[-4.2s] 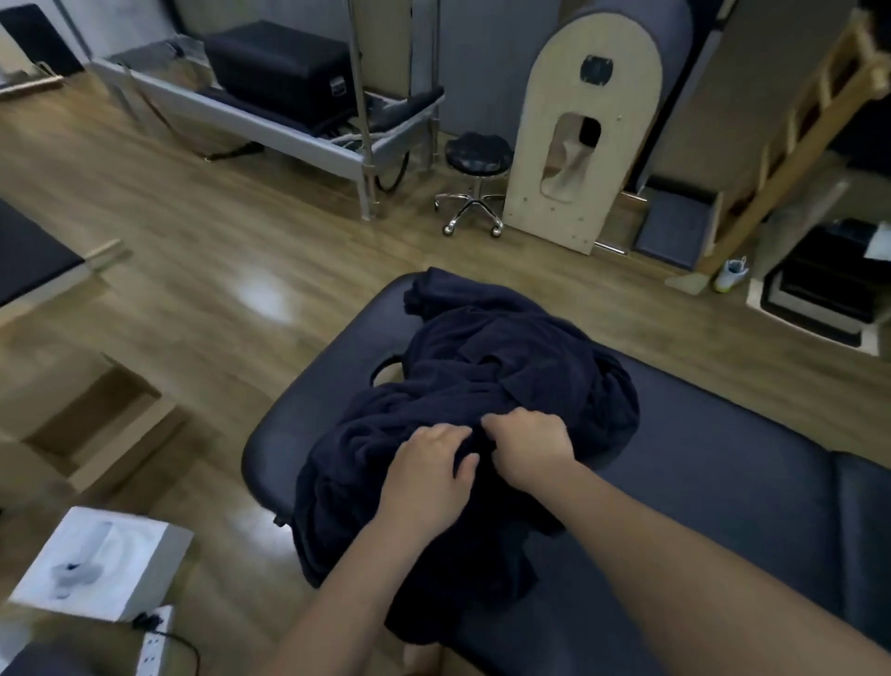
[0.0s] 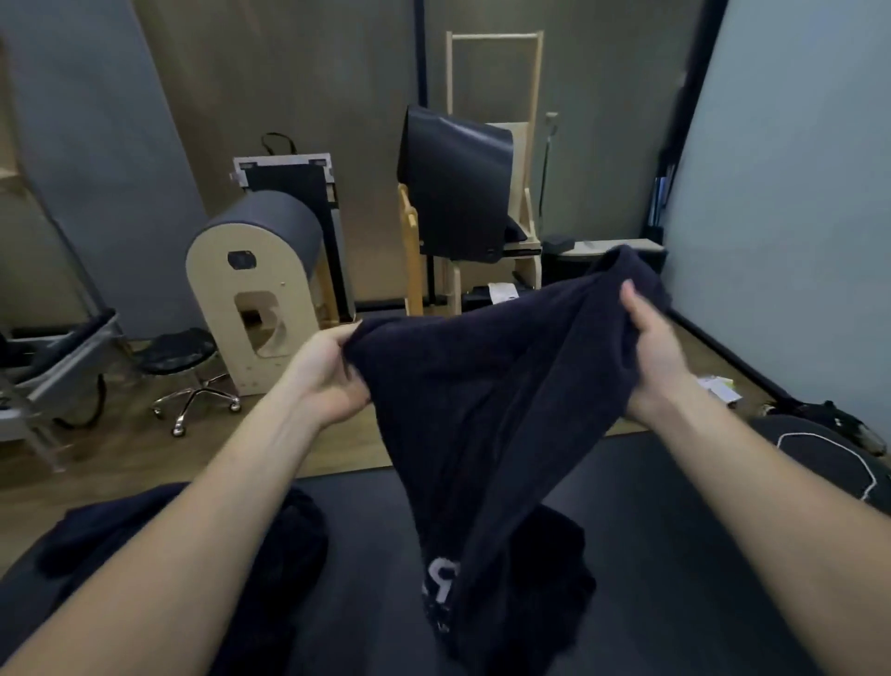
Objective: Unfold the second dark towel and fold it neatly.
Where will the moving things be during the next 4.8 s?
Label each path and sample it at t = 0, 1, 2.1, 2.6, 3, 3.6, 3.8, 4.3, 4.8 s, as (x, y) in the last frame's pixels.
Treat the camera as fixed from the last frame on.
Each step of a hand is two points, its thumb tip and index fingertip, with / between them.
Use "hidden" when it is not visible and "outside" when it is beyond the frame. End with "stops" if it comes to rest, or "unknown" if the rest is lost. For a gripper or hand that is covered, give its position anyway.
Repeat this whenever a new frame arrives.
dark navy towel with white logo: (494, 439) (494, 312) (511, 441) (498, 424) (505, 392) (477, 511) (477, 549) (455, 553) (458, 634)
left hand: (378, 335)/(396, 334) (256, 164)/(264, 150) (320, 248)/(327, 242) (520, 340)/(490, 320) (470, 374)/(477, 323) (489, 357)/(491, 333) (438, 474)/(427, 412) (286, 596)/(266, 547) outside
right hand: (607, 289)/(566, 302) (823, 83)/(745, 122) (655, 215)/(647, 232) (462, 218)/(495, 192) (428, 181)/(467, 151) (501, 412)/(499, 372) (502, 591)/(494, 570) (580, 595)/(574, 563) (642, 646)/(628, 648)

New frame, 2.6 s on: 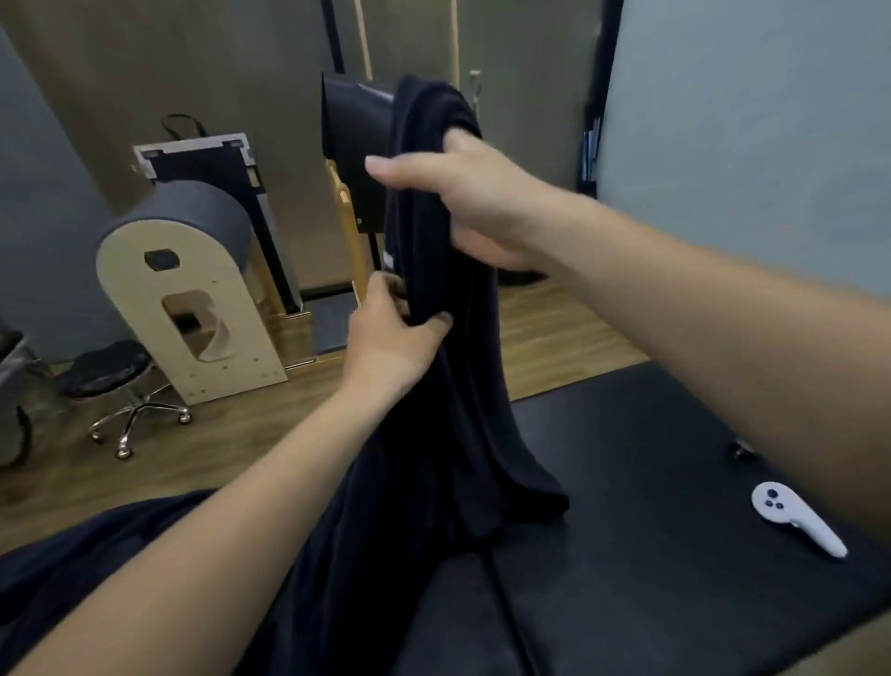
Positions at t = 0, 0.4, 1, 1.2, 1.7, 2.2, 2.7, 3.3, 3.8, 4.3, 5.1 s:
dark navy towel with white logo: (432, 390) (432, 357) (423, 478) (434, 514) (416, 521) (431, 596) (442, 594) (390, 614) (405, 589) (383, 571) (390, 567)
left hand: (446, 303)/(414, 287) (399, 344)/(395, 291) (417, 324)/(417, 300) (382, 449)/(364, 390) (243, 597)/(215, 553) outside/(342, 667) (446, 540)/(451, 491) outside (416, 450)/(413, 451) outside (393, 498)/(397, 497)
right hand: (354, 179)/(397, 150) (308, 140)/(355, 106) (432, 377)/(431, 339) (465, 548)/(456, 530) (540, 537)/(534, 509) (600, 570)/(587, 575) outside (594, 655)/(589, 657) (479, 546)/(468, 569) (421, 464)/(400, 507) (369, 592)/(356, 582)

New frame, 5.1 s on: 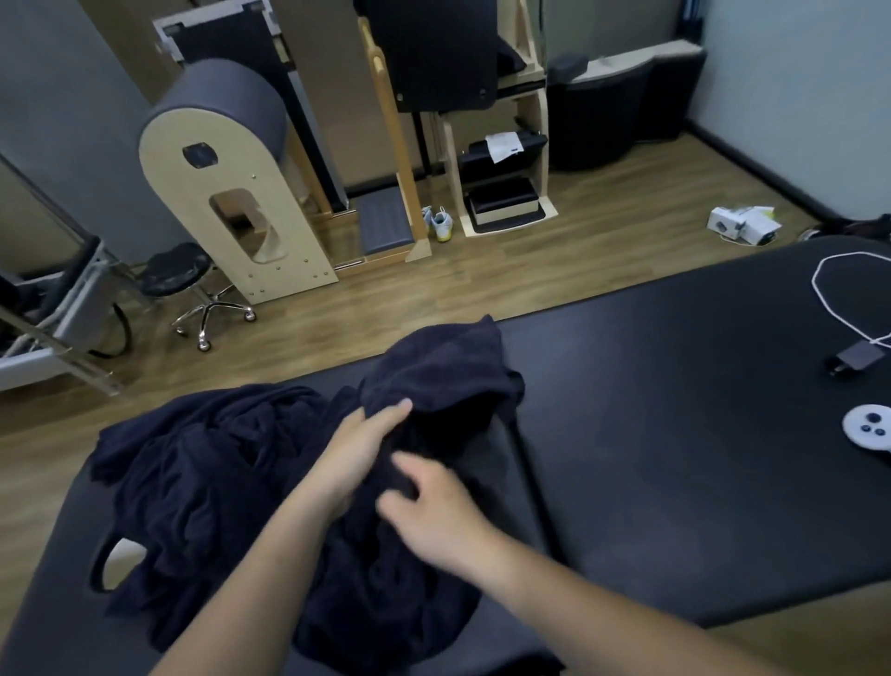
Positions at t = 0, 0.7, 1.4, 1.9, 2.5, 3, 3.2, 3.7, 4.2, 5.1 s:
dark navy towel with white logo: (411, 474) (416, 495) (432, 508) (416, 501) (412, 504) (393, 491) (396, 492) (391, 493) (394, 516) (386, 178)
left hand: (414, 407)/(421, 405) (234, 492)/(219, 468) (363, 409)/(382, 400) (335, 514)/(293, 480) (337, 446)/(336, 450) (483, 474)/(470, 455) (458, 456)/(459, 460) (473, 431)/(488, 443) (439, 365)/(443, 366) outside
right hand: (386, 497)/(376, 486) (644, 484)/(647, 503) (632, 461)/(626, 472) (566, 460)/(566, 471) (548, 454)/(545, 463) (466, 454)/(477, 466) (477, 445)/(491, 465) (483, 444)/(463, 417) (439, 377)/(436, 382) outside

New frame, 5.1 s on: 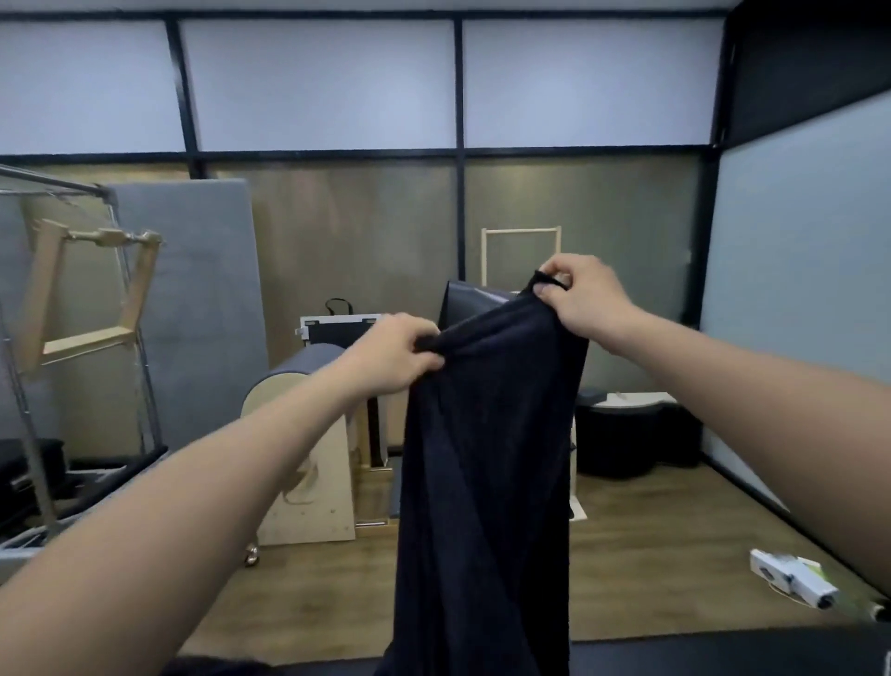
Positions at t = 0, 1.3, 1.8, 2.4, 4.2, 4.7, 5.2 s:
dark navy towel with white logo: (487, 516) (521, 513) (570, 572) (603, 609) hidden hidden hidden
left hand: (440, 356)/(445, 352) (351, 405)/(305, 379) (178, 480)/(162, 482) (590, 473)/(580, 428) unknown
right hand: (532, 284)/(530, 284) (689, 231)/(684, 230) outside/(881, 251) (586, 274)/(583, 269) unknown

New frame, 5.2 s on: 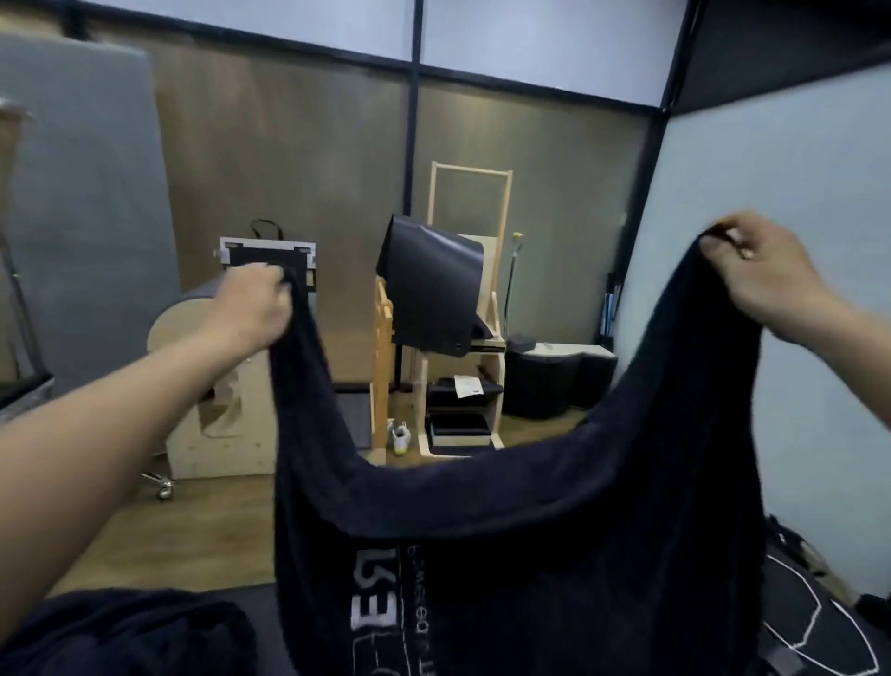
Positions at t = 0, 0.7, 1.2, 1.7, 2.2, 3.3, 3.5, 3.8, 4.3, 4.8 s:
dark navy towel with white logo: hidden (531, 463) (535, 491) (542, 505) (556, 484) (526, 508) (502, 503) (477, 494) (485, 323) (491, 312)

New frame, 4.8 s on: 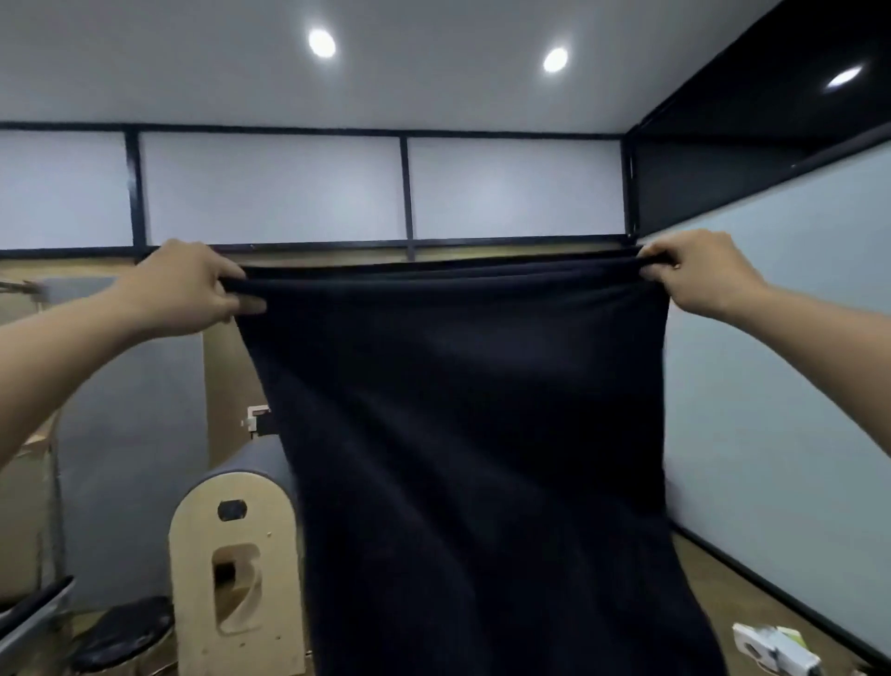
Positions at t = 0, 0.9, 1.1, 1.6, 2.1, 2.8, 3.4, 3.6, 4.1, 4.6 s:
dark navy towel with white logo: (473, 488) (467, 481) (476, 501) (462, 459) (454, 621) outside outside outside outside outside
left hand: (269, 302)/(253, 298) (239, 309)/(251, 306) (282, 363)/(280, 363) (268, 325)/(264, 320) (174, 624)/outside unknown
right hand: (646, 266)/(638, 259) (664, 264)/(659, 255) (626, 327)/(621, 318) (592, 265)/(575, 263) (698, 531)/(694, 538) unknown

